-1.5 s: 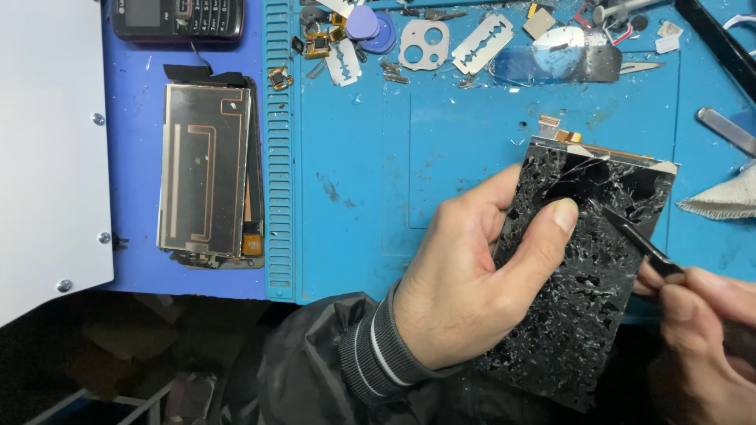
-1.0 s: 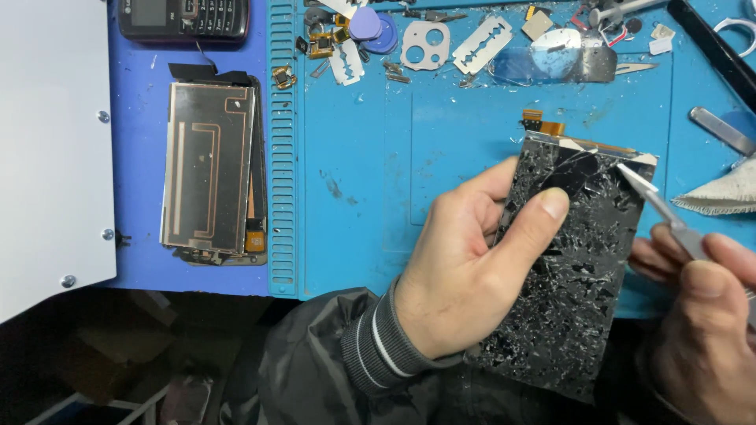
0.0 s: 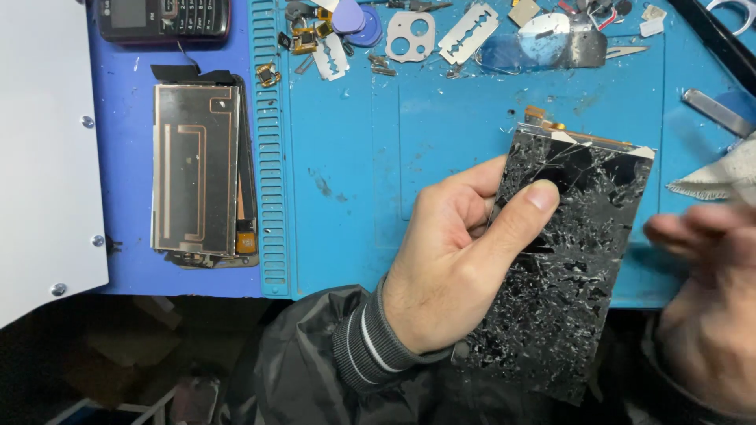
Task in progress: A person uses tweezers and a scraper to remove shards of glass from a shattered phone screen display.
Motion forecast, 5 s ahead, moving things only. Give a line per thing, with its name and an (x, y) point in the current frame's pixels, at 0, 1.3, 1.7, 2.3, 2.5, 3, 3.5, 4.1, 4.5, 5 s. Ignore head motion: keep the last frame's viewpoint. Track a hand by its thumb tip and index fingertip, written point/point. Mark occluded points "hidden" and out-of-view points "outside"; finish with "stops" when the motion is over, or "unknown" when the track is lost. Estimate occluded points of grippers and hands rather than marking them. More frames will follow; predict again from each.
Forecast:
shattered phone screen: (558, 260) (565, 243) (562, 242) (564, 246) (561, 245) (560, 240) (561, 237) (562, 242) (560, 244) (552, 235)
metal scalpel: (715, 201) hidden hidden (708, 244) (684, 244) (696, 235) (696, 228) (732, 204) (723, 223) (653, 228)
left hand: (544, 199)/(575, 184) (552, 216)/(573, 177) (549, 219)/(570, 175) (549, 218)/(566, 172) (549, 227)/(566, 175) (552, 238)/(567, 176) (553, 235)/(569, 172) (555, 235)/(571, 171) (556, 233)/(569, 171) (547, 223)/(554, 151)

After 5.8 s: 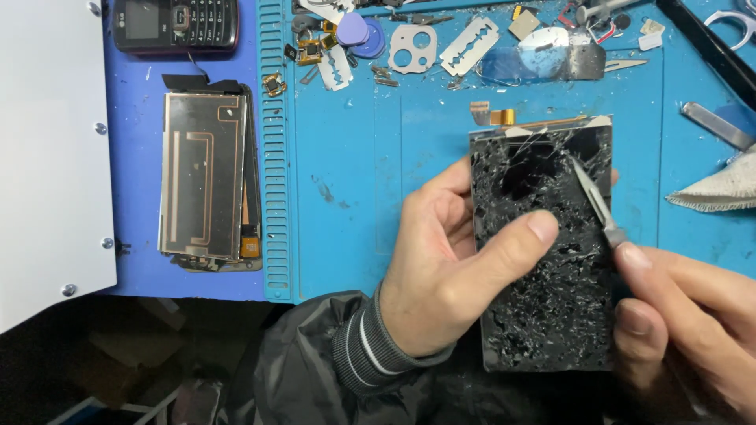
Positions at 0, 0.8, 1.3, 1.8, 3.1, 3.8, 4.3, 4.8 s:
shattered phone screen: (546, 248) (535, 258) (541, 260) (543, 262) (550, 268) stops
metal scalpel: (615, 237) (599, 244) (600, 249) (593, 254) (592, 245) (620, 257) (598, 250) (591, 246)
left hand: (537, 237)/(550, 178) (521, 196)/(533, 205) (528, 195)/(547, 203) (530, 196)/(542, 213) (537, 200)/(529, 237) stops
right hand: (633, 299)/(637, 260) (633, 334)/(624, 266) (589, 324)/(608, 283) (583, 321)/(596, 284) (601, 317)/(590, 266) (612, 330)/(621, 289) (606, 344)/(597, 288) (600, 319)/(589, 273)

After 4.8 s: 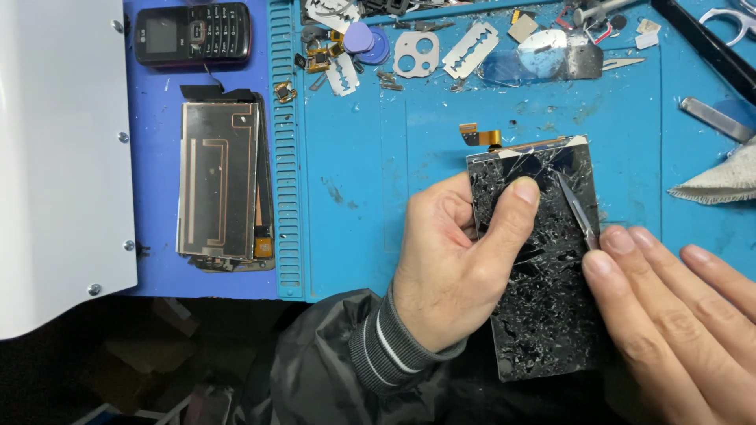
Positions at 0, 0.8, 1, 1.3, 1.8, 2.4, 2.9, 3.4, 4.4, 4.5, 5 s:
shattered phone screen: (543, 260) (545, 259) (546, 260) (545, 262) (550, 261) (547, 263) (555, 273) (557, 271) (572, 264) (567, 271) (568, 256)
metal scalpel: (591, 240) (590, 238) (592, 238) (595, 237) (595, 232) (665, 232) (619, 232) (728, 205) (580, 227) (574, 243) (599, 245)
left hand: (529, 195)/(529, 227) (532, 198)/(556, 195) (532, 199)/(557, 197) (536, 205)/(563, 193) (538, 204)/(553, 207) (528, 197)/(533, 220) (537, 198)/(546, 212) (546, 199)/(569, 198) (561, 212)/(578, 206) (565, 219)/(597, 195) (549, 183)/(574, 138)
right hand: (602, 310)/(590, 265) (612, 315)/(588, 264) (613, 313)/(589, 264) (616, 311)/(593, 264) (618, 321)/(590, 262) (682, 293)/(692, 246) (658, 290)/(646, 245) (749, 260)/(730, 209) (596, 245)/(588, 225) (593, 258)/(596, 230) (612, 328)/(620, 289)

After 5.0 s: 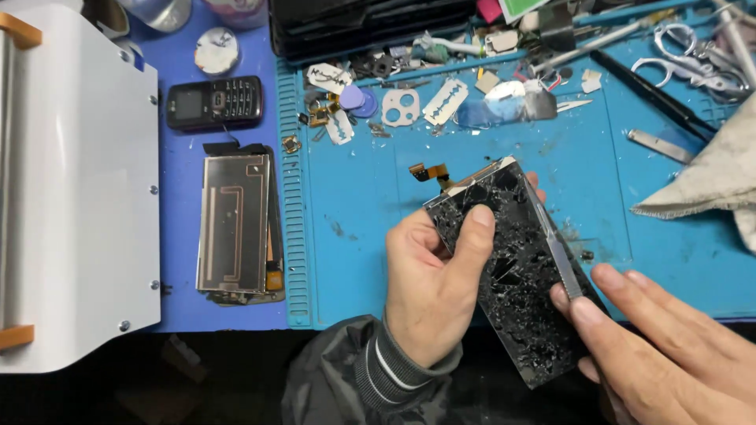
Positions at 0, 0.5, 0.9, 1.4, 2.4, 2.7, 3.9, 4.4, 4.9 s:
metal scalpel: (566, 272) (556, 296) (551, 306) (555, 308) (553, 303) (543, 289) (541, 283) (573, 279) (567, 288)
left hand: (494, 216)/(518, 185) (495, 223)/(514, 211) (499, 231)/(520, 222) (500, 230)/(522, 212) (502, 227)/(524, 208) (503, 227)/(524, 206) (484, 226)/(490, 246) (488, 229)/(497, 238) (492, 231)/(505, 232)
right hand: (587, 345)/(585, 308) (558, 379)/(557, 338) (553, 382)/(554, 342) (553, 385)/(558, 351) (542, 381)/(543, 332) (537, 369)/(526, 336) (538, 363)/(536, 305) (577, 378)/(579, 320) (580, 383)/(576, 320)

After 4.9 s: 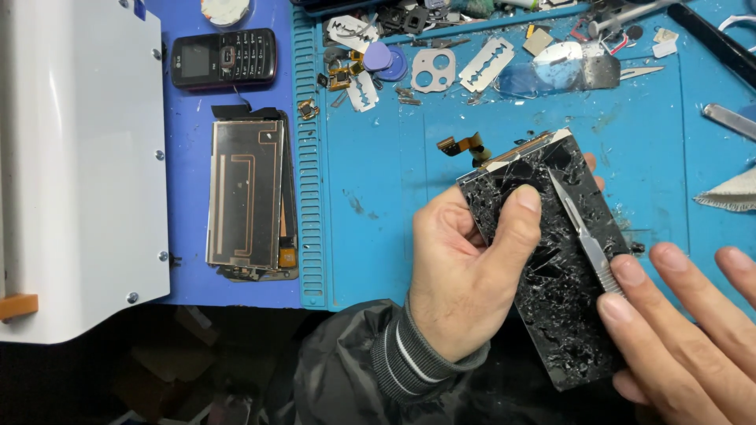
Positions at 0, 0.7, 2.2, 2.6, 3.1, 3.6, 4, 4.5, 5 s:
metal scalpel: (600, 264) (601, 262) (603, 254) (595, 249) (601, 251) stops
left hand: (531, 204)/(545, 204) (536, 202)/(553, 199) (536, 206)/(548, 219) (537, 204)/(554, 214) (539, 208)/(539, 233) (542, 209)/(548, 230) (545, 208)/(541, 237) (546, 209)/(571, 208) (550, 213)/(564, 223)
right hand: (607, 368)/(610, 301) (601, 367)/(605, 303) (605, 358)/(612, 299) (597, 334)/(598, 295) (607, 330)/(600, 300) (606, 331)/(599, 300) (605, 341)/(598, 300) (610, 348)/(600, 302) (610, 348)/(599, 303)

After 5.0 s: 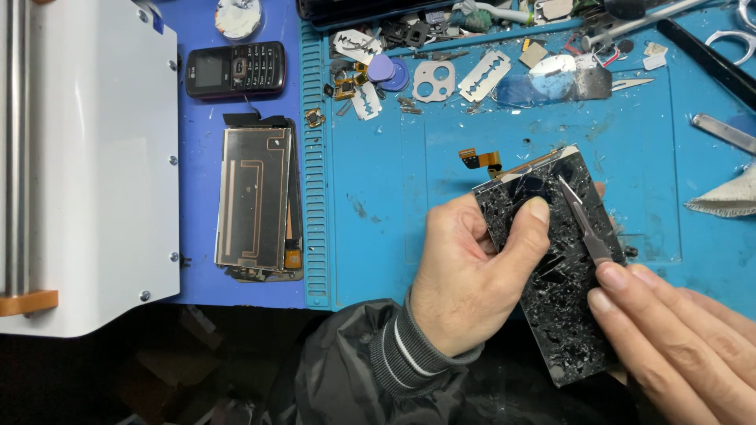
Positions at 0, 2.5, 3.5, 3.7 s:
metal scalpel: (598, 250) (728, 213) (632, 276) (633, 279)
left hand: (543, 215)/(556, 225) (541, 217)/(540, 238) (539, 211)/(566, 203) (539, 210)/(563, 208)
right hand: (604, 348)/(593, 304) (670, 340)/(734, 244) (629, 382)/(641, 363) (631, 381)/(643, 348)

